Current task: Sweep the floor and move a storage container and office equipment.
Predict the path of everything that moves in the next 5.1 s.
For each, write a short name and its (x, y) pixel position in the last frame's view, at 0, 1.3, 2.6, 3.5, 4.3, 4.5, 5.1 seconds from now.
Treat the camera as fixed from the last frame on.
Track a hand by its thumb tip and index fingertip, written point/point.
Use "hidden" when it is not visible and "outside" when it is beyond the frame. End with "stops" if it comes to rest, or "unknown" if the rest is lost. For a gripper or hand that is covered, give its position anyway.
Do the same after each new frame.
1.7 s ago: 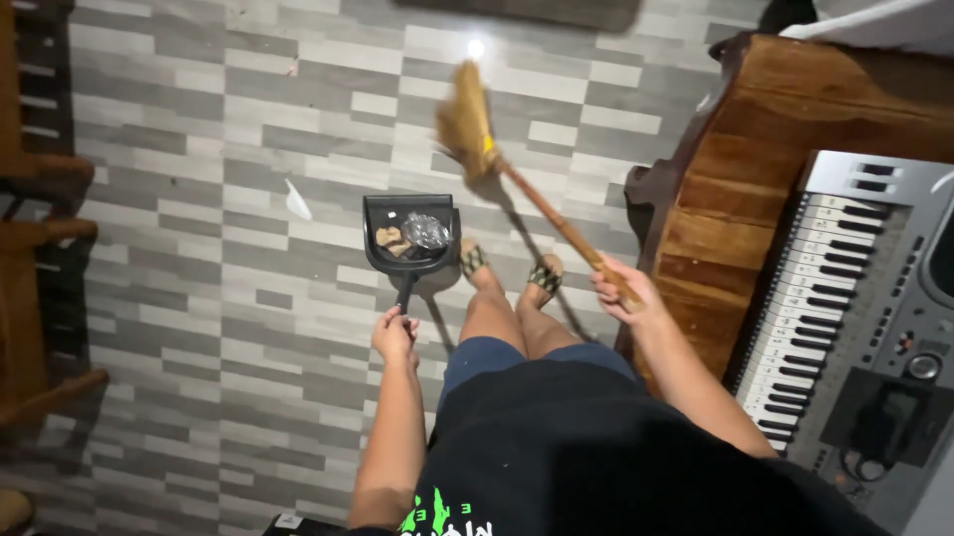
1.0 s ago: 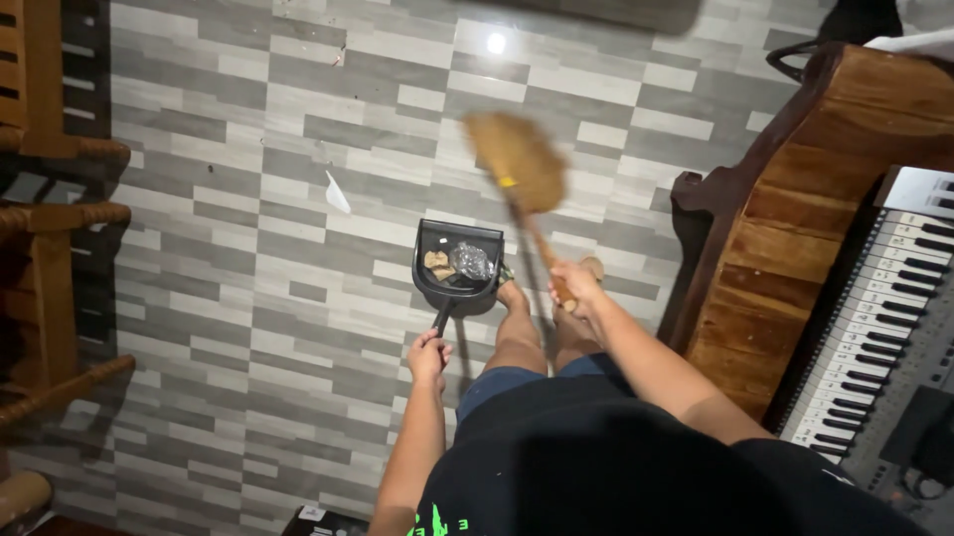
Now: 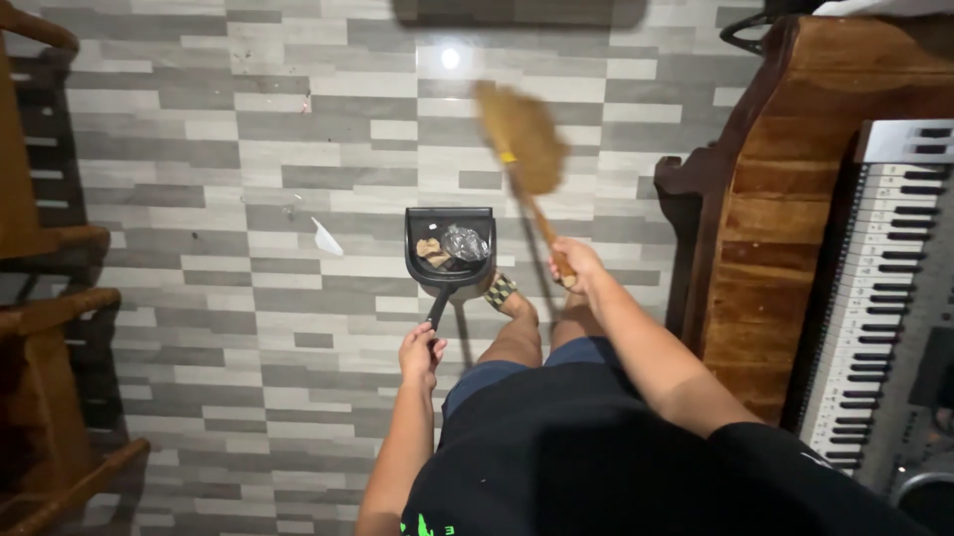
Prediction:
straw broom with wooden handle: (523, 194) outside outside outside outside outside outside
black long-handled dustpan: (450, 250) (476, 132) (492, 84) stops
left hand: (430, 331)/(428, 324) (488, 162)/(486, 161) outside outside outside outside outside
right hand: (559, 243)/(556, 242) (598, 22)/(579, 25) outside outside outside outside outside

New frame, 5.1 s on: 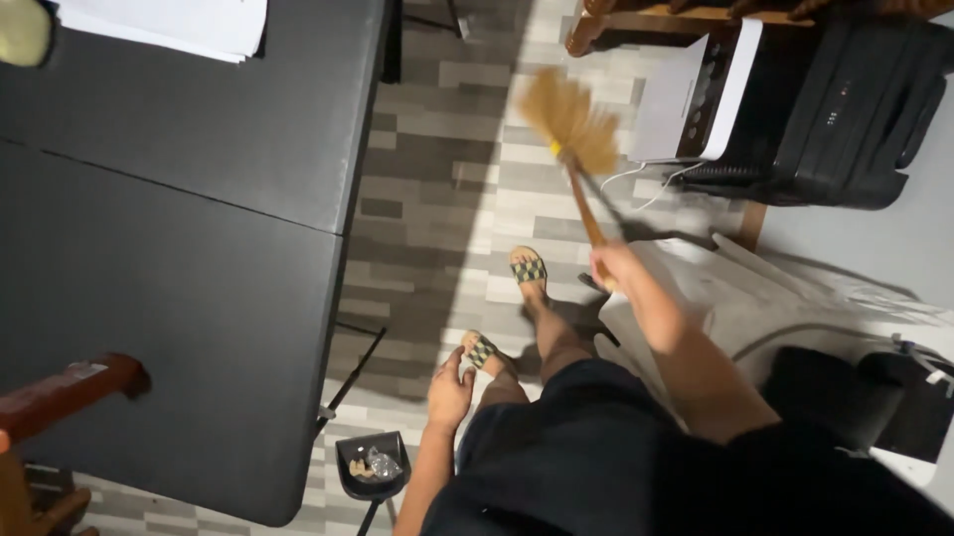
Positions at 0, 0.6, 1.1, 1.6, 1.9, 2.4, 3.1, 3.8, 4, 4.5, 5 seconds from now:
straw broom with wooden handle: (574, 179) (555, 85) (518, 173) (477, 229) (432, 169) (428, 328) (484, 336) (466, 414) (467, 379) outside (518, 535)
left hand: (472, 370)/(462, 348) (476, 373)/(465, 352) (478, 383)/(466, 363) (471, 393)/(458, 375) (476, 433)/(461, 418) (460, 466)/(444, 452) outside/(413, 520) outside outside outside outside
right hand: (593, 256)/(595, 255) (575, 153)/(579, 148) (556, 238)/(555, 245) (575, 291)/(571, 277) (464, 211)/(462, 202) (499, 355)/(491, 341) (538, 408)/(539, 375) (556, 482)/(548, 451) (511, 440)/(510, 413) outside outside

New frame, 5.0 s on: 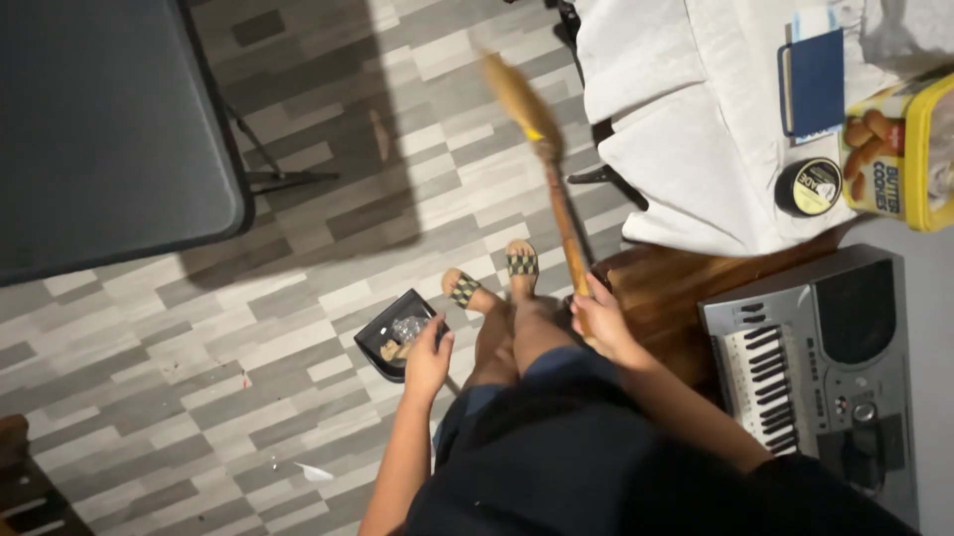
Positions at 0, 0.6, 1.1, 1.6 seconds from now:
straw broom with wooden handle: (553, 179) (563, 143) (494, 240) (495, 185)
left hand: (450, 334)/(443, 315) (477, 355)/(469, 336) (498, 345)/(491, 326) (466, 384)/(450, 366)
right hand: (575, 297)/(580, 270) (537, 186)/(540, 178) (540, 326)/(542, 297) (571, 270)/(567, 261)

